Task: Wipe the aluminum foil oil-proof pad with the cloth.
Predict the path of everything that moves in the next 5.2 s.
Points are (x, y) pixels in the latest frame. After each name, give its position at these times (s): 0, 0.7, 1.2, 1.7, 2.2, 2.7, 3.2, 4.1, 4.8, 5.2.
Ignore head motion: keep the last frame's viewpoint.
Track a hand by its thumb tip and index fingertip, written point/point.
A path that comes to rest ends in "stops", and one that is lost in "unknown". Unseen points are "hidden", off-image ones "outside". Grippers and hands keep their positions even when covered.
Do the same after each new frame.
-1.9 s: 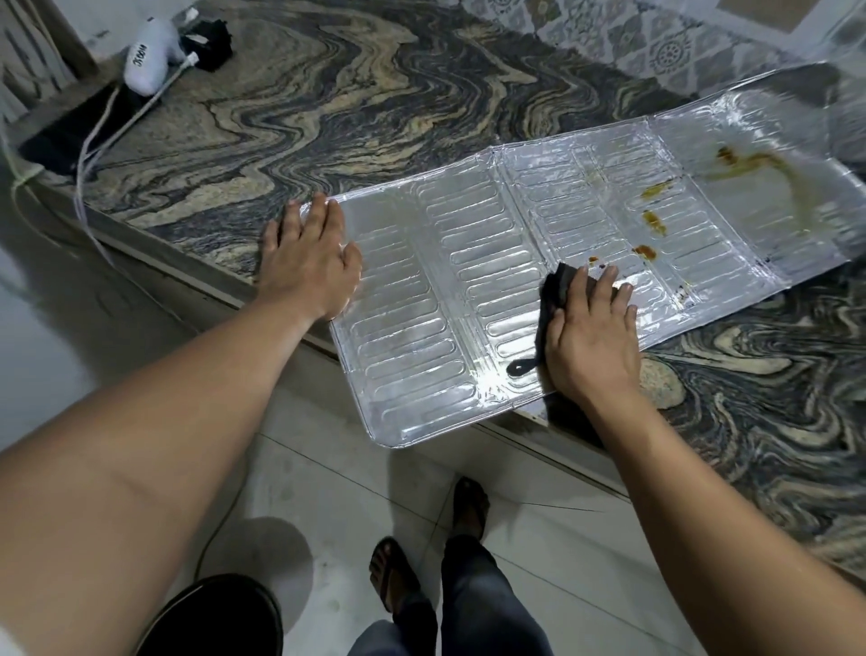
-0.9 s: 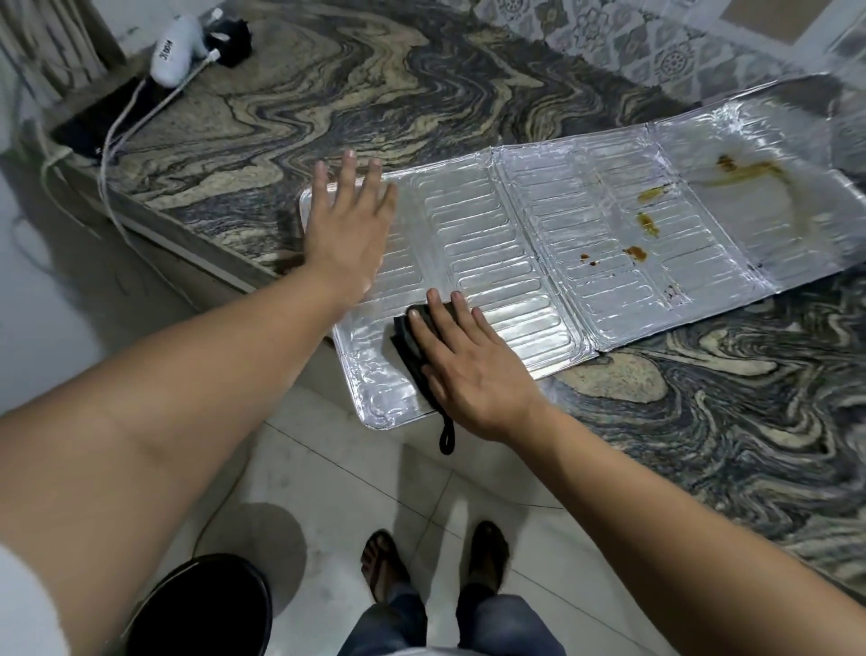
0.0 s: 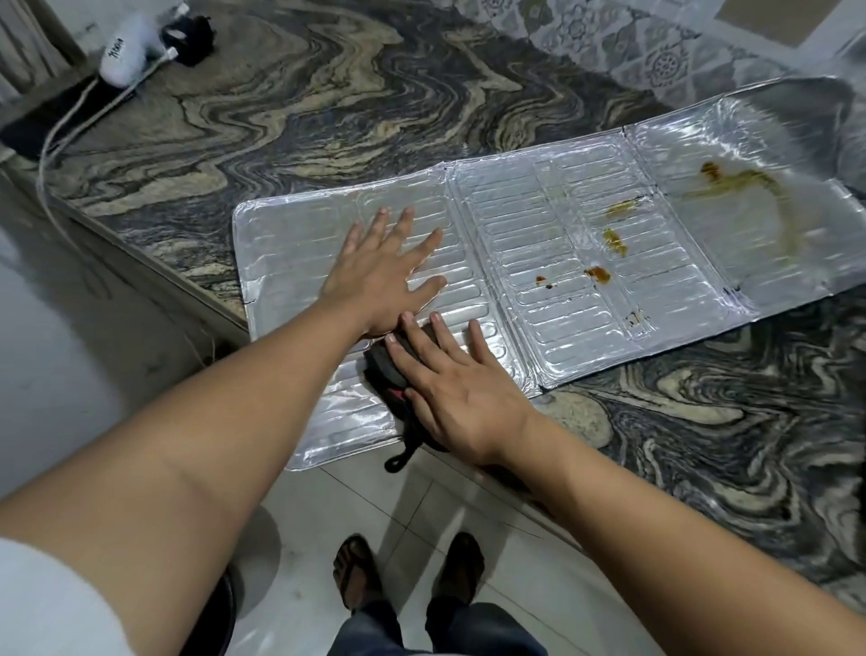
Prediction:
black cloth with hanging loop: (395, 384) (449, 338) (495, 315) (493, 316) (584, 279) (655, 251) (526, 242) (635, 189) (606, 262) (679, 274)
left hand: (442, 276)/(438, 226) (436, 270)/(438, 226) (451, 278)/(440, 224) (463, 264)/(451, 224) (500, 275)/(465, 225) (505, 276)/(477, 225) (504, 279)/(475, 226) (506, 273)/(476, 218) (509, 275)/(471, 224) (505, 278)/(473, 226)
right hand: (411, 389)/(394, 335) (459, 331)/(456, 281) (497, 315)/(482, 268) (496, 308)/(488, 262) (589, 269)/(587, 228) (645, 235)/(676, 209) (509, 233)/(517, 192) (637, 179)/(640, 145) (600, 258)/(606, 217) (680, 272)/(681, 230)

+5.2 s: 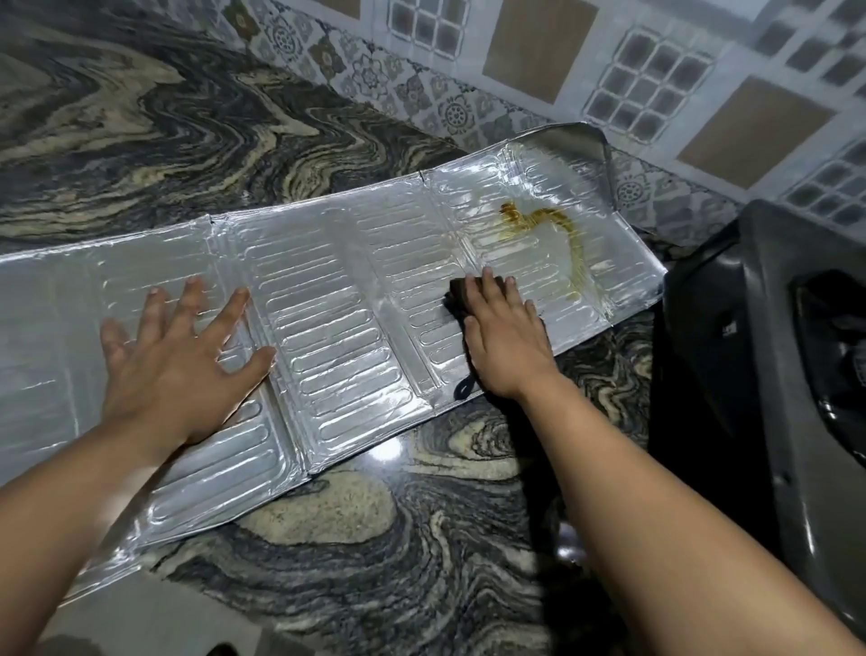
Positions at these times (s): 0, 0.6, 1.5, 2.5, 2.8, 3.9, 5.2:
black cloth with hanging loop: (474, 318) (573, 263) (574, 269) (460, 217) (458, 208) (535, 256) (487, 203)
left hand: (270, 343)/(239, 284) (266, 346)/(245, 286) (443, 312)/(437, 263) (444, 307)/(440, 254) stops
right hand: (471, 316)/(472, 273) (571, 258)/(591, 232) (570, 261)/(591, 235) (443, 212)/(443, 179) (452, 196)/(444, 168) (548, 243)/(543, 213) (475, 183)/(474, 162)

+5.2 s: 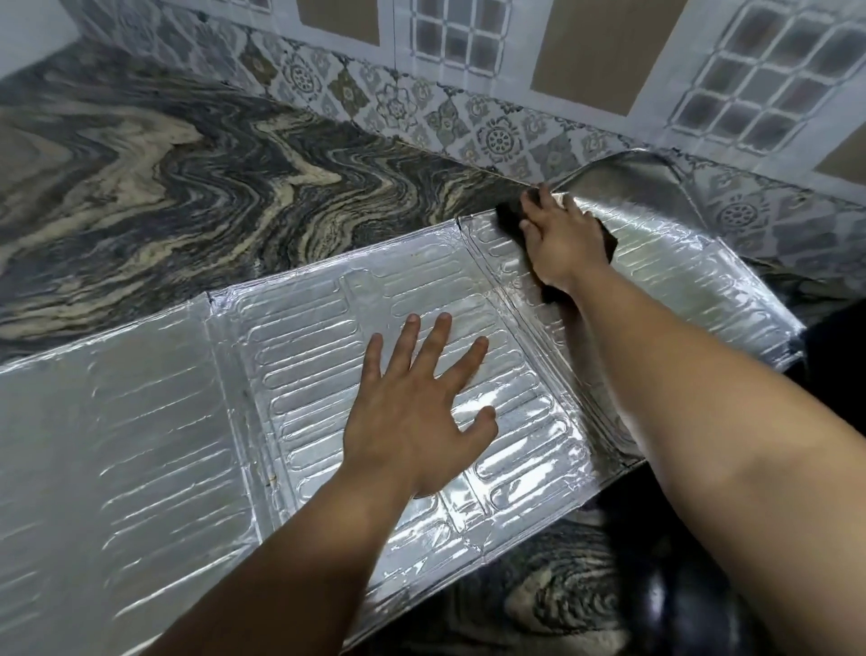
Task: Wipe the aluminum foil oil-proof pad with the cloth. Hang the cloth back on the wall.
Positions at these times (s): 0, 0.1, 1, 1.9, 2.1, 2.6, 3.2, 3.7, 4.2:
black cloth with hanging loop: (541, 243) (565, 246) (704, 335) (251, 330) (318, 310) (461, 271) (483, 313) (496, 402) hidden
left hand: (491, 401)/(482, 326) (492, 401)/(483, 326) (498, 403)/(475, 324) (244, 343)/(216, 282) (242, 343)/(218, 283) (243, 343)/(218, 283) (236, 351)/(230, 298) (367, 269)/(391, 241) unknown
right hand: (525, 223)/(523, 194) (551, 224)/(550, 199) (705, 322)/(719, 304) (265, 335)/(271, 292) (332, 290)/(333, 250) (462, 245)/(475, 220) (478, 279)/(543, 205) (486, 350)/(581, 178) unknown

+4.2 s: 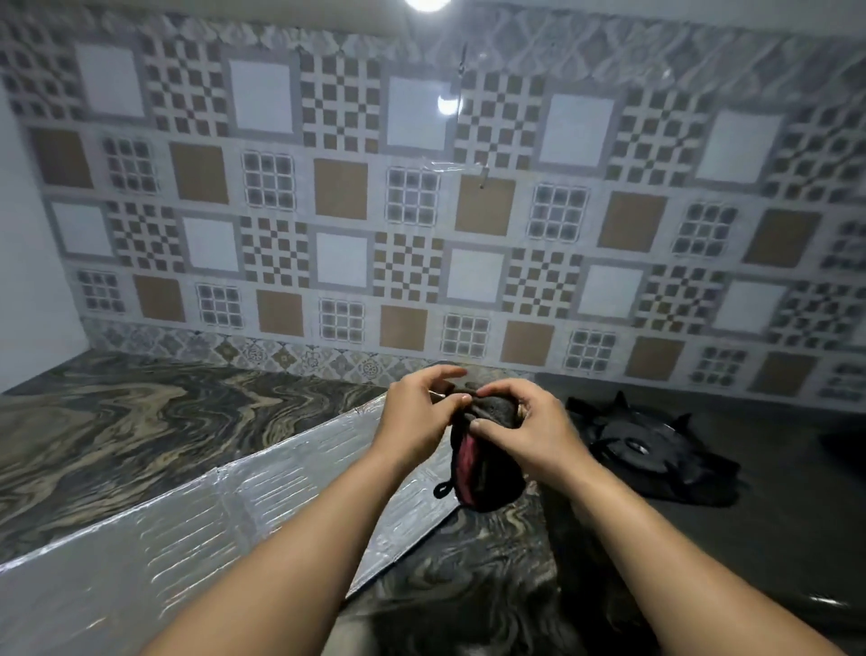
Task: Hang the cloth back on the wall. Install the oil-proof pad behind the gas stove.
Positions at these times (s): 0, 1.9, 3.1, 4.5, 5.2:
folding aluminum foil oil-proof pad: (325, 494) (325, 494) (325, 494) (351, 507) (350, 492)
black cloth with hanging loop: (484, 457) (482, 206) (491, 197) hidden hidden
left hand: (467, 399)/(469, 373) (451, 189)/(467, 170) (396, 253)/(392, 226) (212, 514)/(205, 490) (144, 512)/(182, 469)
right hand: (472, 427)/(476, 397) (508, 202)/(500, 175) (463, 267)/(462, 244) (379, 419)/(369, 408) (418, 382)/(397, 378)

